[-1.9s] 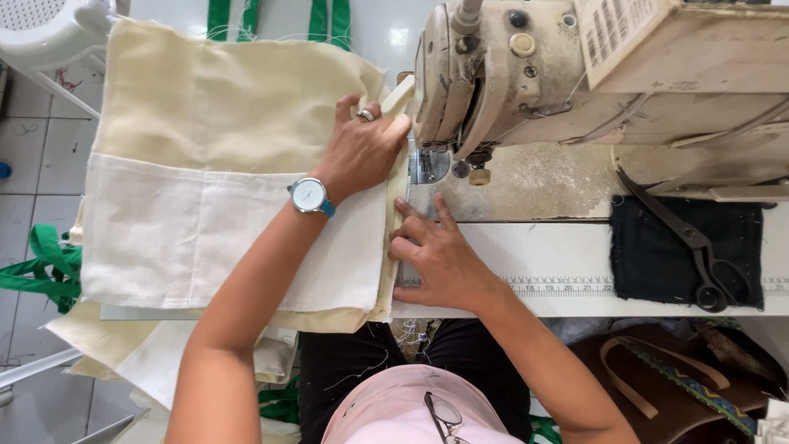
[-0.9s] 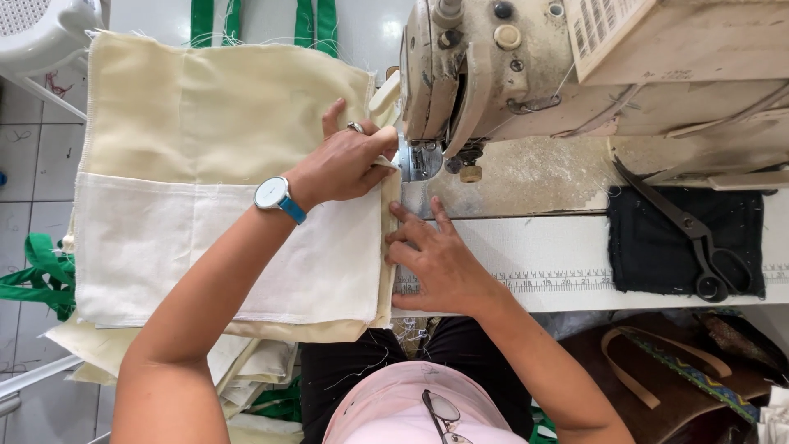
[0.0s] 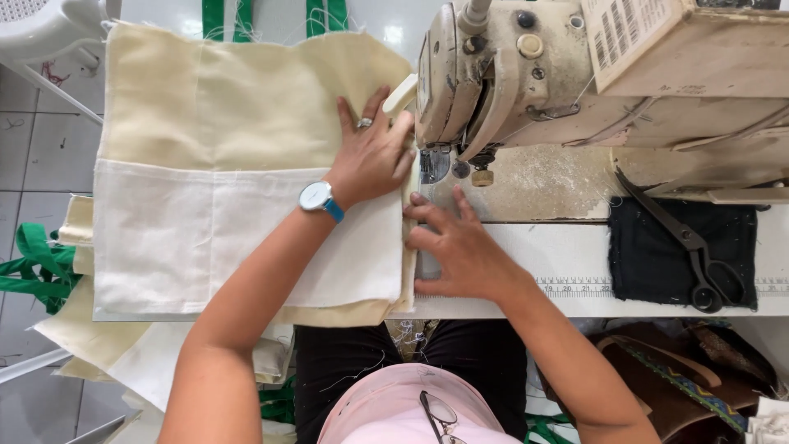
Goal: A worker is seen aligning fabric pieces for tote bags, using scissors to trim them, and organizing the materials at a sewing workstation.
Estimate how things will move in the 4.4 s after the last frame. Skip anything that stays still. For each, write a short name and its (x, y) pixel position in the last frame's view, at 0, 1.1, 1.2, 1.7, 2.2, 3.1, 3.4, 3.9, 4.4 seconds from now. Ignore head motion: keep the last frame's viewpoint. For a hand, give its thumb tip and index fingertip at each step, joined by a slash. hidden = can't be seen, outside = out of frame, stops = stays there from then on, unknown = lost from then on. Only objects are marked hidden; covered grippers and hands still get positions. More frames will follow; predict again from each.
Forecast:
cream tote bag with white pockets and green handles: (253, 173) (266, 157) (264, 157) (260, 173) (264, 175) (272, 165) (269, 165) (266, 163) (269, 140)
left hand: (414, 152)/(407, 131) (427, 217)/(413, 149) (428, 213)/(413, 145) (426, 231)/(414, 161) (446, 294)/(432, 261) (418, 282)/(420, 279) (416, 287)/(423, 280) (406, 312)/(417, 287) (405, 270)/(422, 261)
right hand: (413, 286)/(413, 253) (721, 195)/(736, 183) (718, 202)/(730, 187) (688, 217)/(722, 196) (547, 276)/(554, 252) (429, 298)/(426, 281) (431, 291)/(429, 280) (445, 293)/(425, 282) (454, 261)/(424, 249)

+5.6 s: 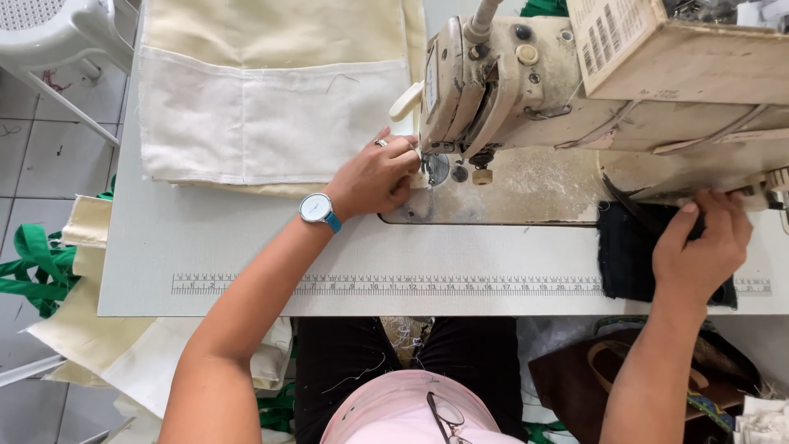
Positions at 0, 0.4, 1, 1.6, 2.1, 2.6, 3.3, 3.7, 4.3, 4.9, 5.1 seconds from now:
cream tote bag with white pockets and green handles: (281, 68) (279, 65) (271, 72) (210, 67) (181, 167) (172, 168) (165, 171) (170, 163) (148, 170) (40, 107) (32, 185)
large black tailor's scissors: (648, 223) (648, 223) (648, 223) (648, 223) (675, 275) (666, 266) (352, 320) (353, 284) (363, 262) (336, 284) (353, 290)
left hand: (402, 177)/(407, 174) (405, 177)/(409, 173) (411, 178)/(417, 140) (368, 162)/(369, 118) (362, 218)/(347, 175) (353, 213)/(348, 178) (354, 216)/(344, 180) (350, 212)/(348, 180) (281, 199)/(288, 169) (149, 250)/(153, 237) (124, 248)/(131, 232)
right hand: (693, 208)/(696, 194) (677, 210)/(705, 189) unknown

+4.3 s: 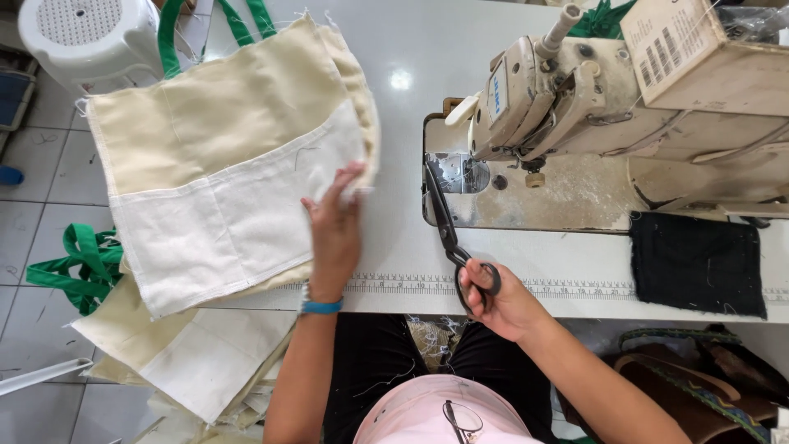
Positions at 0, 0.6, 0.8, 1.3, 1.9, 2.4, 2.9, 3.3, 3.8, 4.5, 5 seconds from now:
cream tote bag with white pockets and green handles: (234, 165) (146, 108) (128, 178) (191, 258) (270, 197) (284, 191) (285, 189) (282, 188) (281, 191) (281, 190) (262, 188)
large black tailor's scissors: (450, 242) (434, 256) (452, 260) (467, 284) (501, 296) (519, 296) (490, 304) (491, 320) (469, 305) (475, 300) (613, 276)
left hand: (345, 197)/(353, 170) (221, 242)/(225, 230) (200, 238)/(205, 224) (296, 293)/(297, 311) (376, 205)/(347, 210) (430, 235)/(416, 213) (402, 203)/(396, 211) (414, 219)/(415, 207) (406, 203)/(398, 209) (412, 199)/(401, 212) (391, 180)/(380, 194)
right hand: (471, 261)/(463, 283) (462, 303)/(460, 318) (477, 311)/(472, 325) (491, 334)/(485, 344) (500, 353)/(496, 365) (506, 356)/(504, 368) (497, 365)/(483, 378) (502, 357)/(485, 376) (487, 332)/(470, 354) (496, 341)/(475, 361) (609, 330)/(604, 321)

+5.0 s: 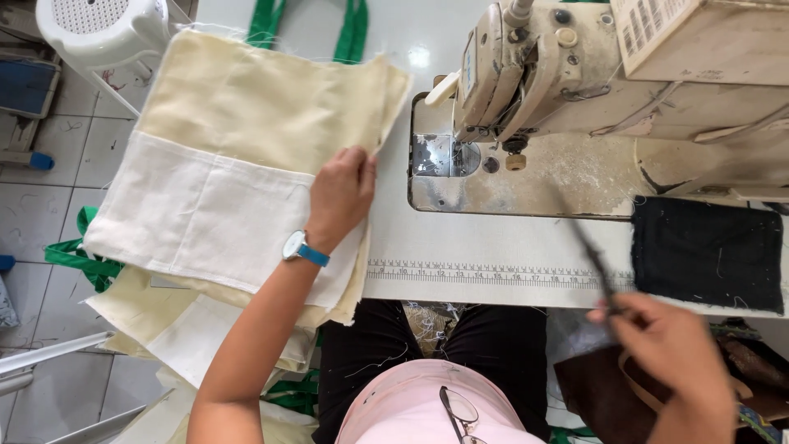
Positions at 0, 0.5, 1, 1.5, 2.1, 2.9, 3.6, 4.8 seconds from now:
cream tote bag with white pockets and green handles: (244, 168) (243, 170) (243, 170) (243, 170) (217, 171) (196, 159) (236, 204) (258, 210)
large black tailor's scissors: (597, 261) (685, 227) stops
left hand: (373, 159)/(362, 174) (456, 175)/(437, 166) (447, 164)/(439, 173) (443, 157)/(425, 150) (323, 163)/(321, 173) (201, 152)/(218, 133) (354, 220)/(361, 212) (395, 232)/(400, 203)
right hand: (601, 318)/(597, 309) (705, 277)/(712, 255) (702, 277)/(710, 254) (706, 276)/(713, 253) (422, 264)/(413, 241) (292, 184)/(288, 147) (457, 250)/(442, 221) (404, 278)/(397, 244)

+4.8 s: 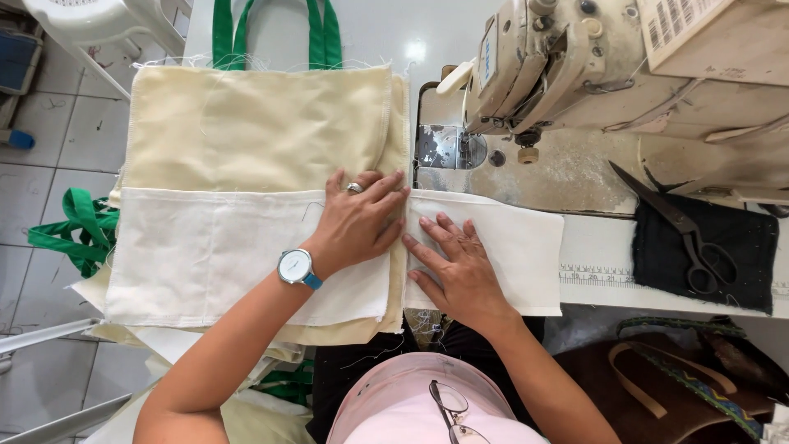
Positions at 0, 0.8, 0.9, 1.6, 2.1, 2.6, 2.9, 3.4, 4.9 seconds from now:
cream tote bag with white pockets and green handles: (264, 197) (287, 206) (287, 206) (280, 207) (284, 208) (286, 206) stops
left hand: (400, 224)/(406, 195) (415, 208)/(417, 217) (433, 268)/(435, 275) (418, 242)/(417, 222) (407, 232)/(417, 215) (373, 202)/(381, 190) (357, 184)/(363, 175) (355, 156)/(380, 157) (415, 254)/(417, 216)
right hand: (409, 271)/(403, 236) (494, 258)/(489, 244) (493, 259)/(489, 246) (556, 280)/(562, 280) (446, 254)/(439, 239) (423, 253)/(411, 225) (420, 263)/(416, 235) (425, 269)/(415, 239) (424, 268)/(418, 232)

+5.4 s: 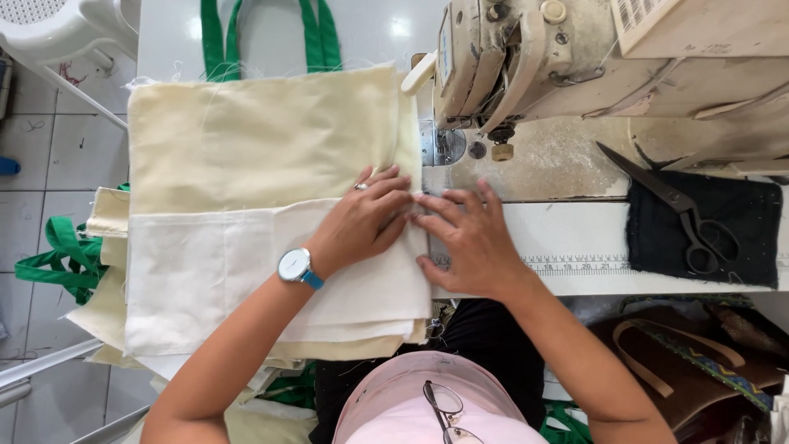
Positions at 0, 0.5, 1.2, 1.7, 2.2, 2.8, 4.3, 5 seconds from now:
cream tote bag with white pockets and green handles: (276, 207) (301, 157) (294, 146) (295, 137) (293, 153) (305, 151) (297, 130) (296, 102)
left hand: (408, 219)/(413, 200) (422, 168)/(440, 154) (419, 157)/(435, 149) (412, 141)/(417, 154) (410, 155)/(424, 157) (429, 257)/(447, 227) (437, 225)/(439, 189) (424, 198)/(441, 181)
right hand: (423, 259)/(417, 220) (447, 211)/(443, 174) (529, 188)/(538, 160) (719, 176)/(713, 169) (635, 212)/(682, 181) (445, 285)/(446, 259) (439, 260)/(445, 246) (439, 226)/(441, 209)

